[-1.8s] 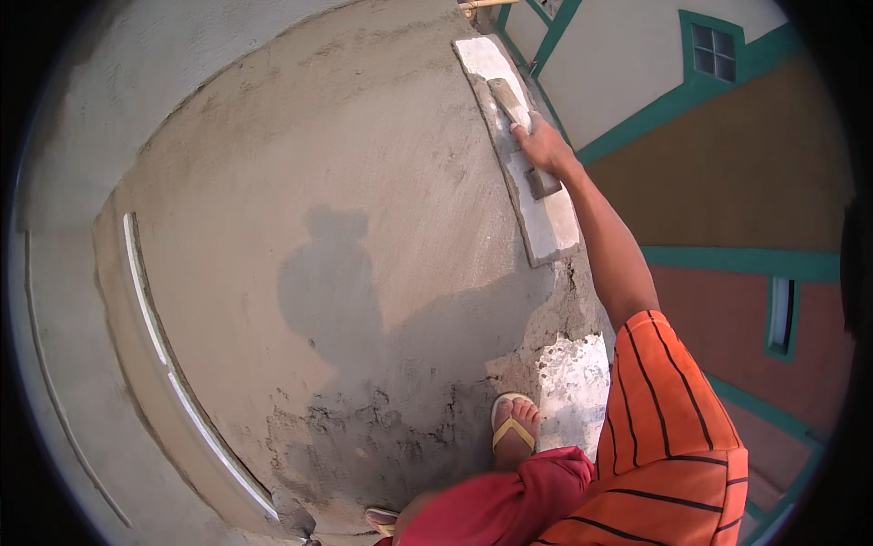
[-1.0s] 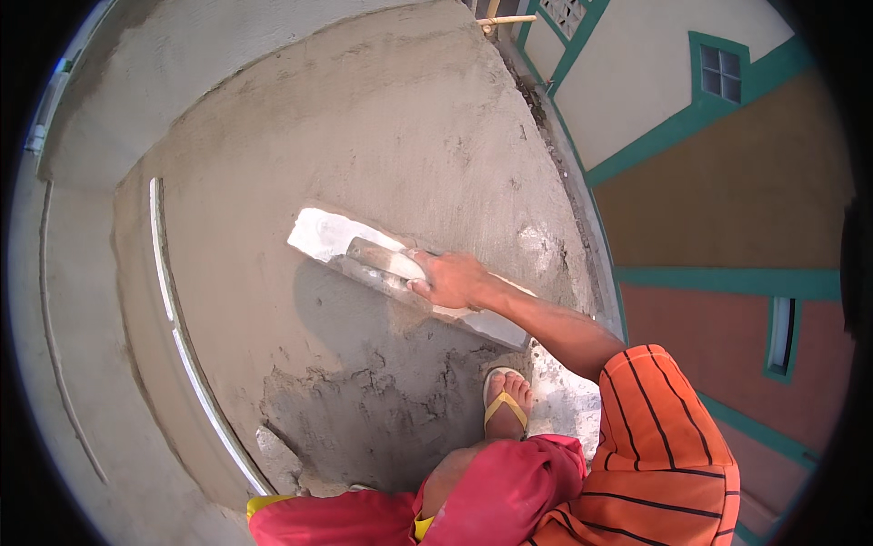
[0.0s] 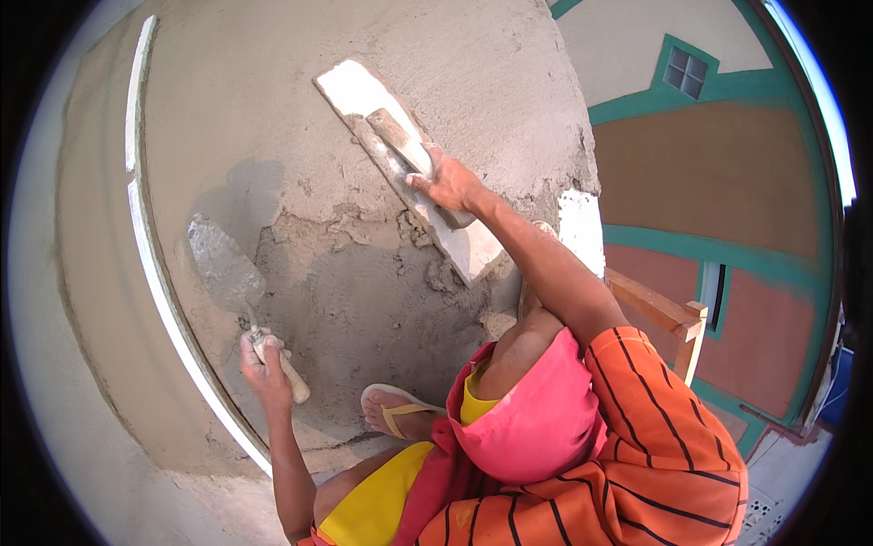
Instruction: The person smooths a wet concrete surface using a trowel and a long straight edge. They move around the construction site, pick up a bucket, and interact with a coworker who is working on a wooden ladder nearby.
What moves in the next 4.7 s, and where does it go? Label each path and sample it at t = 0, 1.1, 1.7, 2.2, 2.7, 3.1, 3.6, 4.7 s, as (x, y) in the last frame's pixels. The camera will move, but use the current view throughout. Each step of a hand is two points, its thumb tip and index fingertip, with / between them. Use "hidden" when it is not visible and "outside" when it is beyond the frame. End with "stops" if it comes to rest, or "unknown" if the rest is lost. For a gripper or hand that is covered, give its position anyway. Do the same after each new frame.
long white plastering float: (409, 167) (547, 142) (389, 218) (433, 185) (363, 132) (316, 242) (442, 111) (243, 216)
pointed steel trowel: (237, 287) (313, 351) (320, 355) (316, 359) (320, 358) (308, 358) (280, 389) (281, 386)
left hand: (267, 338)/(267, 336) (332, 394)/(325, 397) (347, 393)/(339, 395) (347, 392)/(339, 395) (360, 392)/(345, 392) (347, 390)/(338, 392) (323, 401)/(321, 406) (330, 399)/(322, 405)
right hand: (408, 180)/(424, 149) (552, 137)/(553, 134) (389, 230)/(401, 202) (441, 192)/(451, 167) (359, 125)/(372, 108) (327, 252)/(320, 215) (446, 98)/(452, 88) (234, 221)/(236, 185)

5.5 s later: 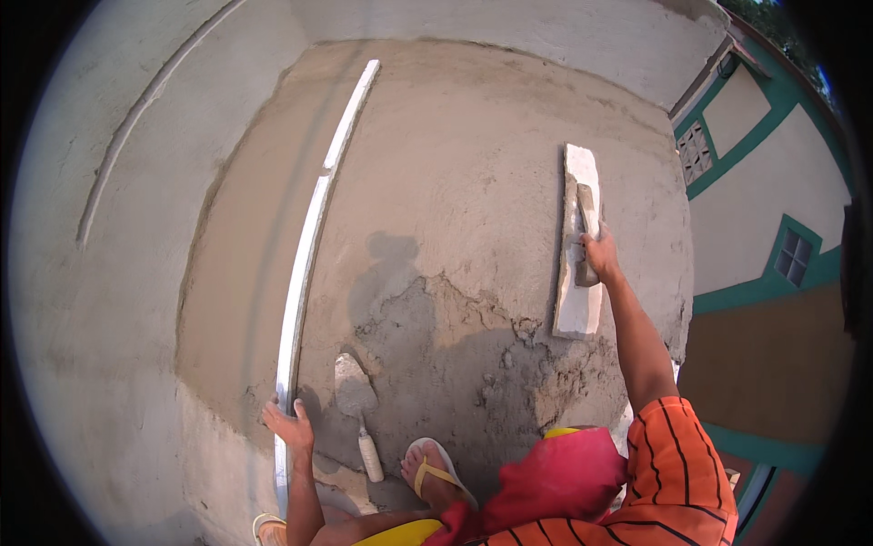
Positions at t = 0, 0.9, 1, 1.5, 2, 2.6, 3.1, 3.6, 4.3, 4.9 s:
long white plastering float: (580, 240) (384, 196) (375, 215) (404, 338) (409, 287) (325, 253) (375, 180) (575, 214) (498, 351) (555, 374)
long metal straight edge: (300, 273) (272, 287) (267, 282) (264, 285) (243, 298) (239, 307) (237, 311) (238, 303) outside outside
left hand: (297, 405)/(279, 401) (274, 381)/(260, 383) (269, 375)/(255, 377) (265, 373)/(249, 372) (244, 372)/(233, 373) (233, 374)/(223, 376) (233, 377)/(223, 382) (232, 374)/(222, 377) (282, 305)/(261, 282) (394, 505)/(378, 464)
right hand: (580, 237)/(589, 222) (375, 191)/(389, 170) (369, 212)/(380, 187) (420, 351)/(410, 317) (428, 298)/(424, 267) (332, 259)/(326, 238) (374, 174)/(383, 157) (578, 206)/(591, 198) (512, 367)/(509, 340) (604, 509)/(609, 491)

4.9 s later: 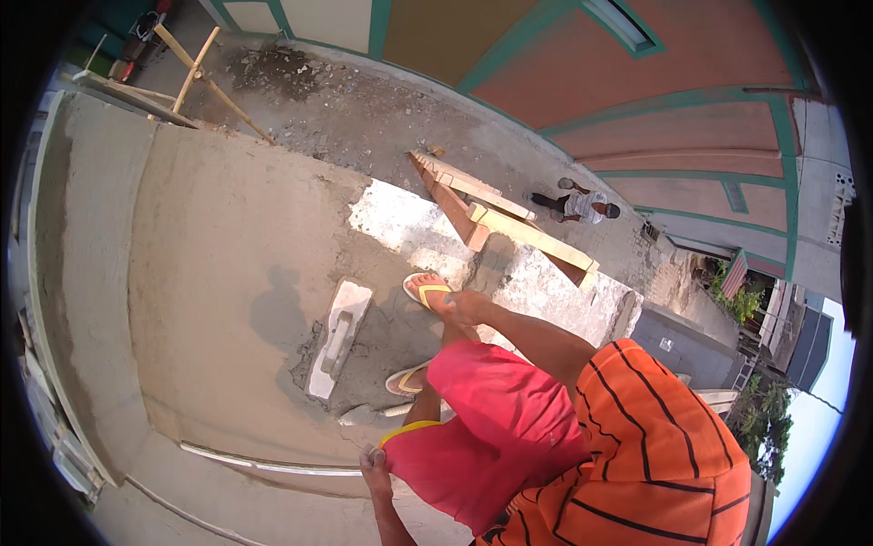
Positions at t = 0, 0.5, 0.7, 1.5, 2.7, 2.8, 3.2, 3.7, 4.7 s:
left hand: (381, 450)/(371, 443) (386, 477)/(376, 462) (355, 471)/(350, 455) (495, 433)/(466, 404) (569, 269)/(547, 266) (574, 271)/(553, 267) (570, 285)/(548, 275) (569, 330)/(551, 322) (623, 414)/(610, 406)
right hand: (452, 313)/(446, 297) (544, 410)/(544, 400) (537, 433)/(536, 423) (613, 430)/(617, 428) (597, 430)/(589, 418) (594, 435)/(588, 421) (615, 416)/(613, 400) (634, 403)/(630, 394) (647, 391)/(639, 384)

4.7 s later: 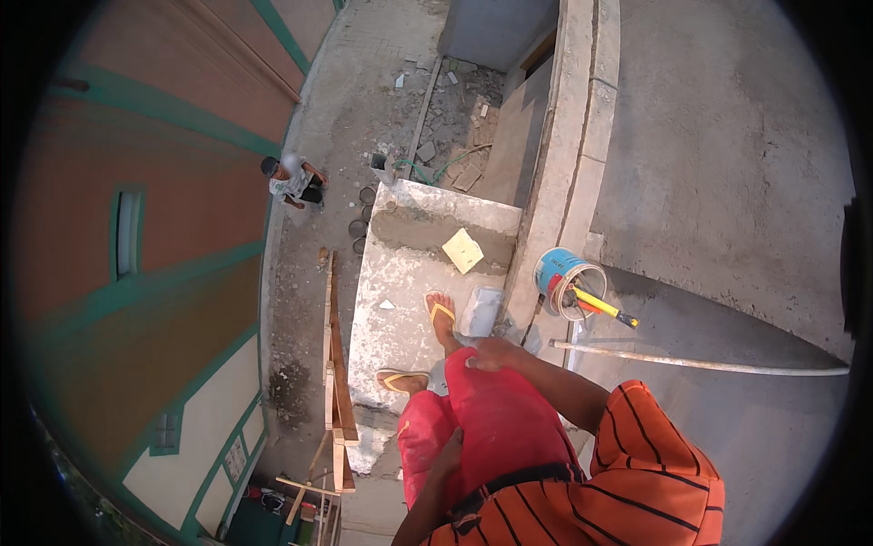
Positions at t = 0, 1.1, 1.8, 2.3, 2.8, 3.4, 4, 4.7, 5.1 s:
wooden ladder: (336, 375) (336, 375) (336, 375) (327, 393) (283, 420) (363, 277) stops
left hand: (469, 441)/(467, 429) (439, 458)/(438, 446) (383, 430)/(371, 433) (353, 429)/(355, 428) (309, 424)/(302, 422) (390, 427)/(380, 413) (435, 460)/(403, 438) (425, 448)/(401, 430) (419, 428)/(403, 412)
right hand: (471, 363)/(472, 338) (442, 440)/(443, 422) (467, 439)/(463, 418) (487, 438)/(479, 419) (488, 437)/(481, 418) (468, 443)/(466, 424) (459, 426)/(468, 395) (454, 400)/(464, 379) (451, 398)/(461, 379)

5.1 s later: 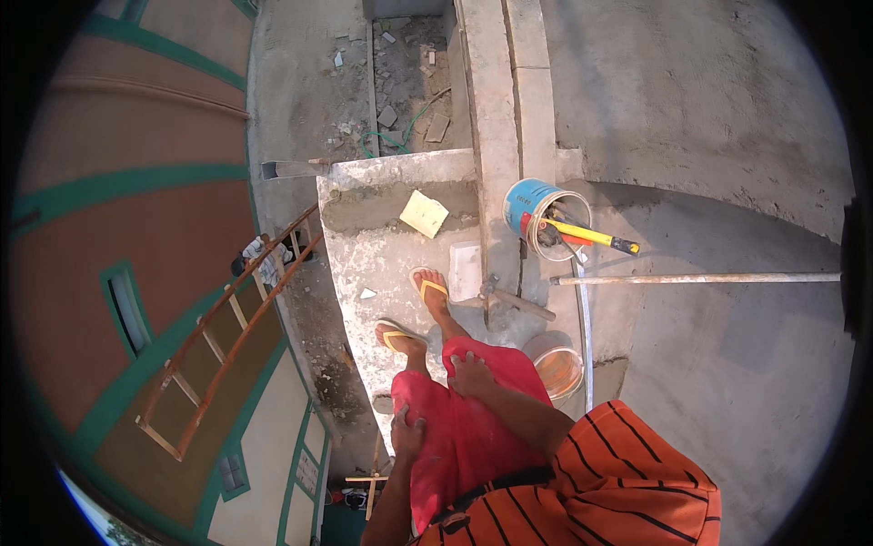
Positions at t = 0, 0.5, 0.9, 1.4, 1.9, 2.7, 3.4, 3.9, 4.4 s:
left hand: (423, 420)/(405, 406) (431, 423)/(399, 402) (418, 415)/(396, 397) (412, 413)/(397, 394) stops

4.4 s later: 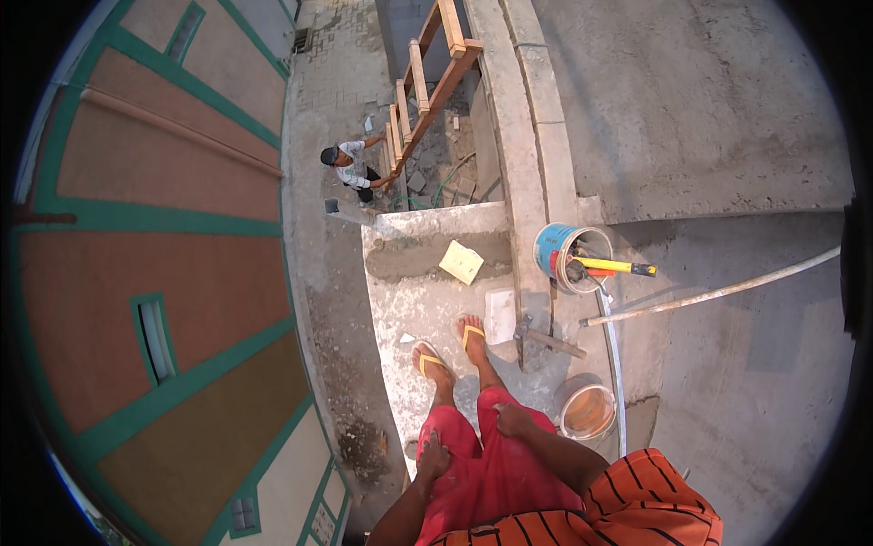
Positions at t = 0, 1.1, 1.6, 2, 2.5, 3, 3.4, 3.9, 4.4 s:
right hand: (501, 416)/(495, 407) (521, 396)/(521, 371) (497, 452)/(496, 432) (496, 452)/(495, 433) unknown

